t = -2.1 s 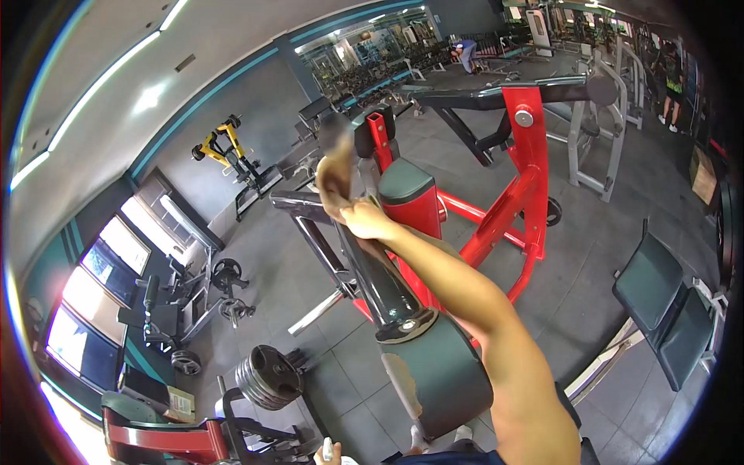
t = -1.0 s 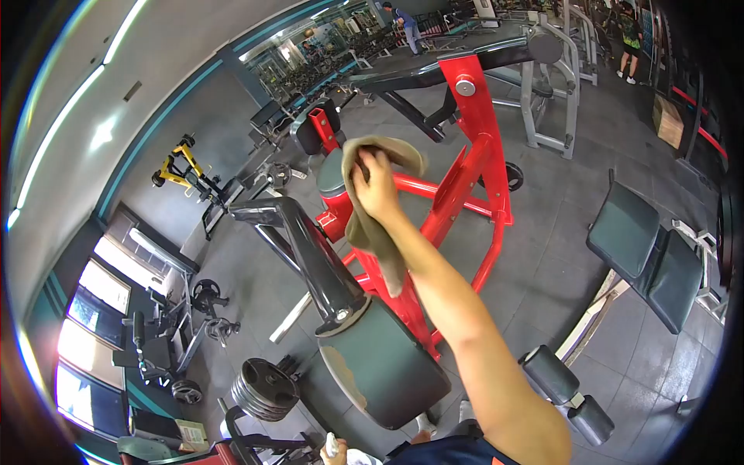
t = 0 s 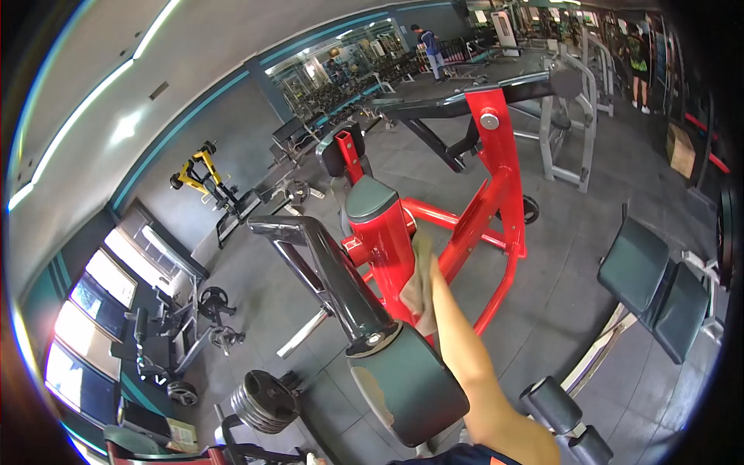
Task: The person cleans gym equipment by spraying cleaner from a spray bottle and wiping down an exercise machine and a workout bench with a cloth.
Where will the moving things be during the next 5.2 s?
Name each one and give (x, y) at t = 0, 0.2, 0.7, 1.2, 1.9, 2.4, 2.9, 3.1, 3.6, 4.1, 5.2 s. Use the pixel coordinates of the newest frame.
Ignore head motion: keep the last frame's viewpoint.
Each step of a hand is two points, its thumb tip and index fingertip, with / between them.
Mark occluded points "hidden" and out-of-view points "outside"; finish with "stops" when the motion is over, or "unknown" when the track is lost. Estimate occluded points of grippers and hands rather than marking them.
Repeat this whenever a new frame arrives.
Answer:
olive cleaning cloth: (420, 282) (406, 239) (381, 310) (366, 353) (363, 394) (388, 319) (352, 308) (368, 335) (382, 343) (378, 318) (289, 359)
clear spray bottle with white nozzle: (312, 459) (338, 454) (328, 391) (331, 362) (311, 356) (283, 353) (294, 330) (320, 321) (327, 330) (285, 344) (289, 326)
left hand: (335, 445)/(331, 445) (327, 436)/(325, 438) (337, 381)/(338, 378) (341, 362)/(351, 360) (319, 354)/(331, 349) (288, 340)/(296, 336) (306, 327)/(307, 326) (331, 322)/(331, 320) (341, 326)/(339, 325) (298, 340)/(296, 339) (286, 337)/(296, 336)
right hand: (416, 235)/(413, 225) (365, 254)/(375, 236) (412, 270)/(424, 262) (369, 340)/(392, 344) (371, 380)/(382, 378) (378, 301)/(388, 294) (352, 300)/(358, 304) (384, 345)/(389, 341) (361, 338)/(371, 336) (358, 318)/(372, 312) (300, 351)/(316, 359)

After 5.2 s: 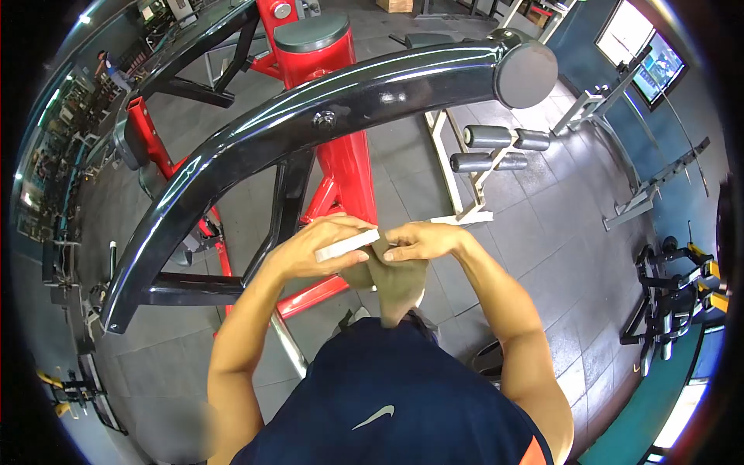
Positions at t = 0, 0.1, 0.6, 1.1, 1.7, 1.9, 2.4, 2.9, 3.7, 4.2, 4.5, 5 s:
olive cleaning cloth: (393, 279) (386, 284) (361, 232) (356, 207) (342, 182) (354, 170) (318, 206) (307, 221) (336, 219) (307, 273) (292, 283) (290, 202)
clear spray bottle with white nozzle: (346, 248) (346, 252) (280, 249) (288, 316) (283, 330) (290, 327) (297, 358) (293, 365) (303, 350) (301, 359) (301, 367) (284, 362)
left hand: (365, 257)/(368, 241) (364, 259)/(366, 242) (314, 226)/(308, 216) (305, 317)/(311, 292) (285, 319)/(289, 308) (295, 320)/(299, 305) (302, 347)/(304, 338) (292, 354)/(296, 350) (305, 339)/(308, 336) (303, 347)/(305, 342) (304, 356)/(306, 352) (286, 349)/(291, 342)
right hand: (386, 255)/(394, 247) (384, 259)/(396, 250) (366, 215)/(379, 211) (386, 182)/(377, 170) (323, 160)/(322, 150) (329, 162)/(327, 155) (282, 179)/(282, 176) (282, 194)/(276, 196) (342, 200)/(333, 206) (310, 254)/(306, 248) (307, 241)/(293, 236) (304, 224)/(301, 178)

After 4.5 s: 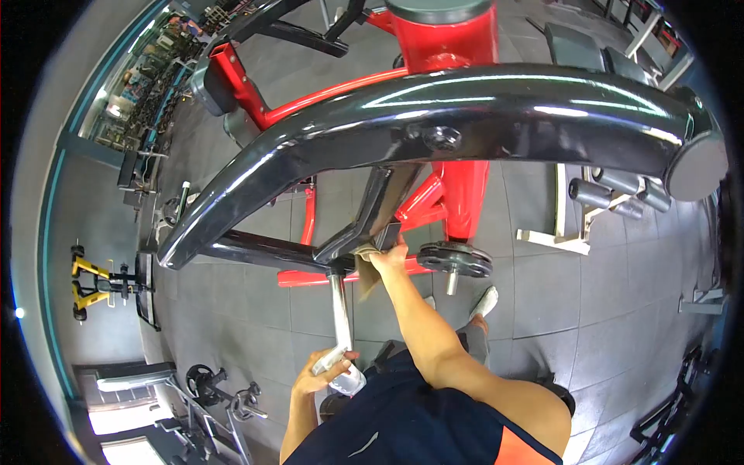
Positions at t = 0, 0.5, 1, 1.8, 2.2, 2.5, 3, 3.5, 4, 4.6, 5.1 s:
olive cleaning cloth: (367, 270) (377, 234) (371, 221) (379, 266) (357, 281) (401, 300) (495, 212) (486, 207) (485, 229) (413, 226) (341, 204)
clear spray bottle with white nozzle: (341, 372) (326, 360) (325, 368) (314, 366) (330, 389) (333, 370) (365, 357) hidden hidden (348, 365) (317, 385)
left hand: (347, 365)/(351, 358) (333, 352)/(340, 344) (326, 357)/(332, 350) (315, 357)/(323, 352) (326, 384)/(331, 379) (328, 362)/(335, 357) (365, 352)/(368, 346) unknown
right hand: (396, 231)/(383, 221) (386, 272)/(398, 206) (365, 241)/(348, 217) (383, 267)/(381, 254) (359, 254)/(357, 259) (418, 271)/(413, 274) (490, 201)/(490, 204) (475, 195)/(479, 201) (486, 216)/(488, 222) (412, 227)/(413, 222) (358, 265)/(343, 248)

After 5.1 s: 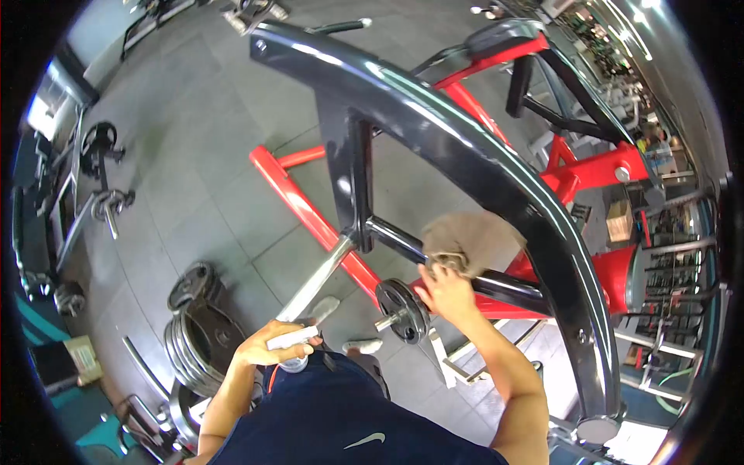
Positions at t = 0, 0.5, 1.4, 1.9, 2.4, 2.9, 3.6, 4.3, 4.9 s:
olive cleaning cloth: (467, 243) (368, 287) (354, 261) (387, 292) (482, 396) (507, 434) hidden (584, 286) (570, 277)
clear spray bottle with white nozzle: (293, 351) (278, 342) (284, 348) (388, 348) (459, 395) (491, 387) hidden (546, 181) (480, 300)
left hand: (310, 352)/(316, 342) (291, 342)/(296, 334) (292, 347)/(295, 344) (397, 354)/(404, 337) (457, 411)/(462, 397) (488, 415)/(494, 395) unknown
right hand: (420, 286)/(423, 262) (373, 273)/(368, 270) (377, 246)/(369, 240) (433, 300)/(433, 294) (475, 408)/(483, 397) (526, 458)/(534, 457) unknown

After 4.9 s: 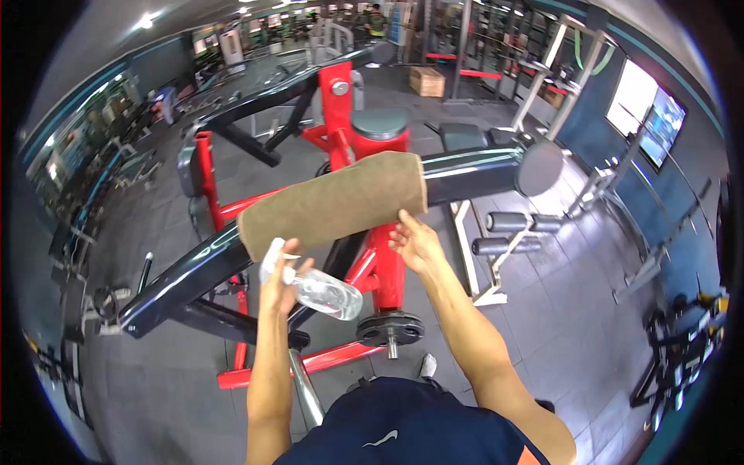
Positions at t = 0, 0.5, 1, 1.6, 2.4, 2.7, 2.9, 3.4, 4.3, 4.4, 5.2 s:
olive cleaning cloth: (335, 203) (427, 275) (513, 214) (456, 185) (493, 212) (450, 179) (384, 184) (326, 206) (139, 328) (175, 323) (252, 307)
clear spray bottle with white nozzle: (316, 288) (330, 313) (341, 319) (349, 366) (368, 352) (356, 399) (357, 417) (310, 438) outside outside outside
left hand: (279, 256)/(284, 241) (345, 314)/(347, 290) (359, 323)/(369, 264) (357, 358)/(356, 350) (371, 338)/(365, 327) (353, 385)/(342, 374) (352, 407)/(343, 399) (307, 431)/(302, 424) outside outside (250, 461)/(252, 455)
right hand: (402, 211)/(402, 215) (466, 293)/(465, 234) (528, 220)/(526, 200) (426, 207)/(441, 181) (496, 194)/(503, 190) (421, 209)/(432, 178) (380, 221)/(360, 179) (342, 233)/(307, 188) (156, 344)/(146, 340) (186, 333)/(175, 327) (246, 310)/(251, 304)

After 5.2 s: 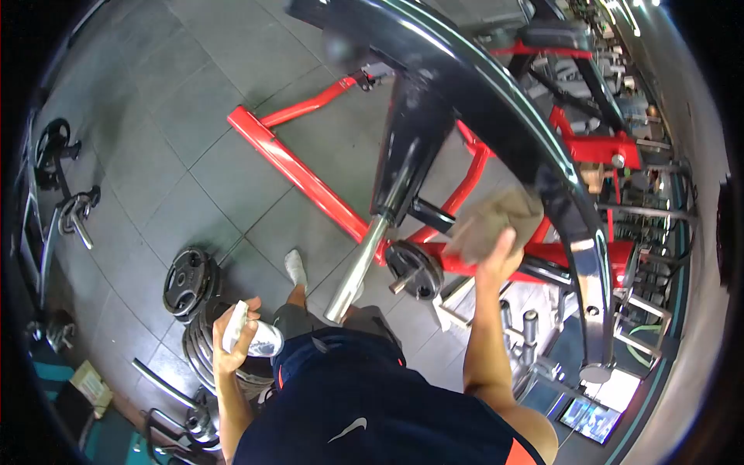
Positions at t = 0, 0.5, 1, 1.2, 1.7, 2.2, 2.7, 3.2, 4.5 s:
olive cleaning cloth: (494, 224) (388, 256) (373, 239) (372, 246) (356, 275) (327, 304) (353, 254) (375, 228) (358, 287)
clear spray bottle with white nozzle: (256, 335) (275, 361) (303, 360) (314, 359) (315, 381) (333, 427) (364, 433) (382, 424) (324, 251)
left hand: (256, 325)/(255, 307) (276, 342)/(270, 327) (307, 348)/(294, 337) (318, 347)/(303, 335) (318, 371)/(307, 348) (334, 425)/(319, 406) (364, 431)/(349, 417) (387, 424)/(379, 413) (351, 266)/(353, 261)
right hand: (494, 223)/(486, 210) (402, 255)/(393, 246) (388, 239)/(379, 229) (353, 261)/(369, 242) (330, 303)/(335, 282) (339, 323)/(324, 309) (366, 240)/(356, 235) (351, 241)/(372, 218) (375, 273)/(359, 263)

